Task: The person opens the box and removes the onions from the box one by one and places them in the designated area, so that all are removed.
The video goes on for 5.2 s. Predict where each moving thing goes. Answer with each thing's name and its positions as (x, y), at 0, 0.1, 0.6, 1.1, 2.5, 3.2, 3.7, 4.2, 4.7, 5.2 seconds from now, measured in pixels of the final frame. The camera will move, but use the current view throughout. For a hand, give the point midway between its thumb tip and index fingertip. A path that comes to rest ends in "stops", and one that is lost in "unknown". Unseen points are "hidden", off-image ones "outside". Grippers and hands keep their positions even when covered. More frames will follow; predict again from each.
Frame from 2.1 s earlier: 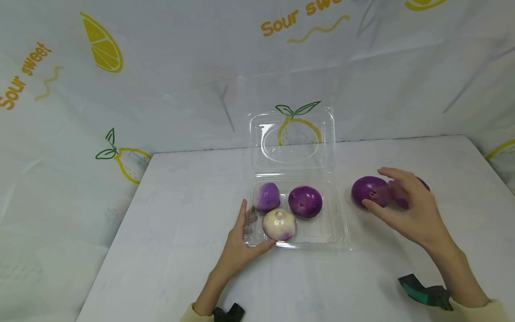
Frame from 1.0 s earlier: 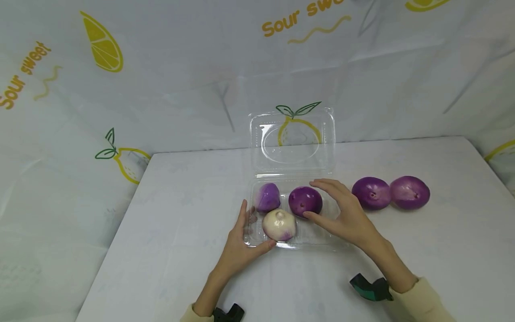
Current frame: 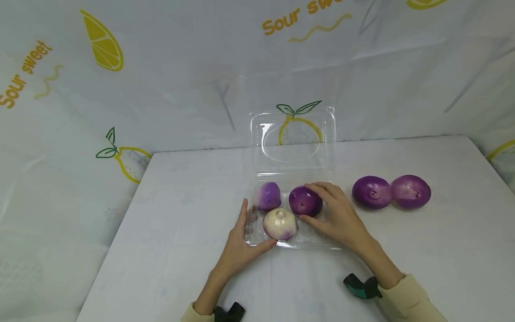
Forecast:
purple onion: (306, 201) (305, 201) (305, 202) (307, 206) (306, 205) (309, 200) (313, 196) (325, 188) (356, 180) (399, 175)
right hand: (311, 203) (310, 203) (309, 205) (309, 207) (309, 207) (312, 203) (318, 199) (331, 193) (362, 185) (406, 180)

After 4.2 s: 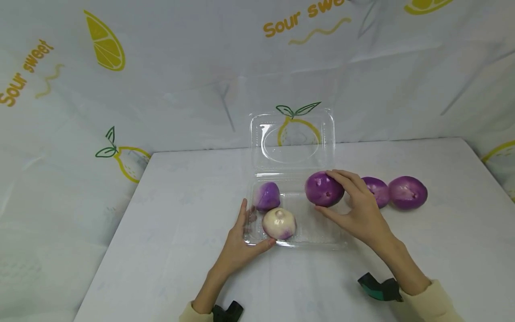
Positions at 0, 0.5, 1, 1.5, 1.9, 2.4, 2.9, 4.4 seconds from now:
purple onion: (324, 189) (355, 181) (397, 176) (436, 174) (455, 179) (452, 190) (448, 194) (445, 191)
right hand: (329, 193) (361, 185) (404, 180) (442, 174) (464, 175) (463, 186) (460, 194) (461, 184)

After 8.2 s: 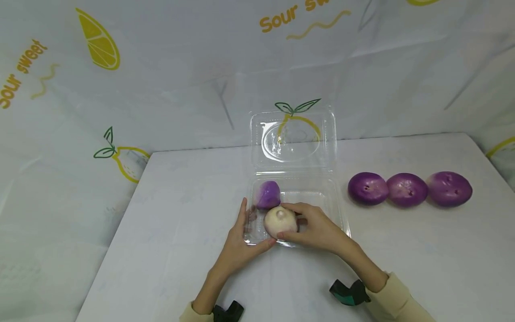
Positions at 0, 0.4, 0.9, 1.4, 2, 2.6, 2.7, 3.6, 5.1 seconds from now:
cream-white onion: (281, 222) (284, 220) (289, 218) (304, 215) (327, 213) (355, 215) (362, 217) (380, 224) (381, 222)
right hand: (286, 222) (288, 221) (294, 219) (309, 214) (334, 214) (363, 219) (369, 220) (388, 226) (390, 224)

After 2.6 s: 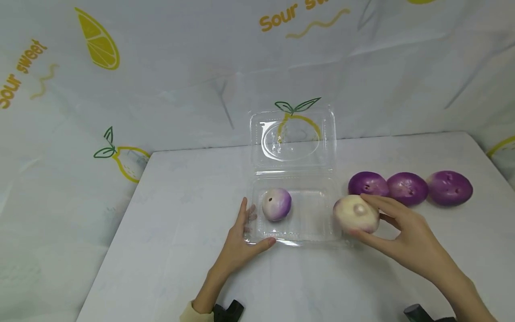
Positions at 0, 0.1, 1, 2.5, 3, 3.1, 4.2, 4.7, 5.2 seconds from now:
cream-white onion: (356, 215) (362, 216) (380, 223) stops
right hand: (364, 218) (370, 220) (388, 225) (391, 223) (389, 217) (387, 217) (337, 206) (303, 207) (281, 206)

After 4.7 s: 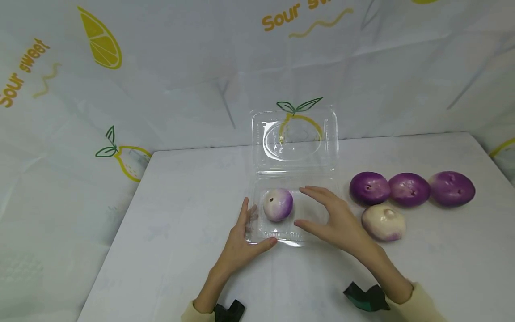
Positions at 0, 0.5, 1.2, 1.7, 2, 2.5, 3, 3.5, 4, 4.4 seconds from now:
white and purple onion with a dark hole: (278, 205) (278, 205) (278, 205) (280, 205) (281, 204) (290, 202) (314, 203) (347, 205) (383, 207) (424, 211)
right hand: (305, 207) (282, 206) (281, 207) (284, 206) (285, 205) (296, 204) (319, 206) (353, 209) (392, 214) (432, 213)

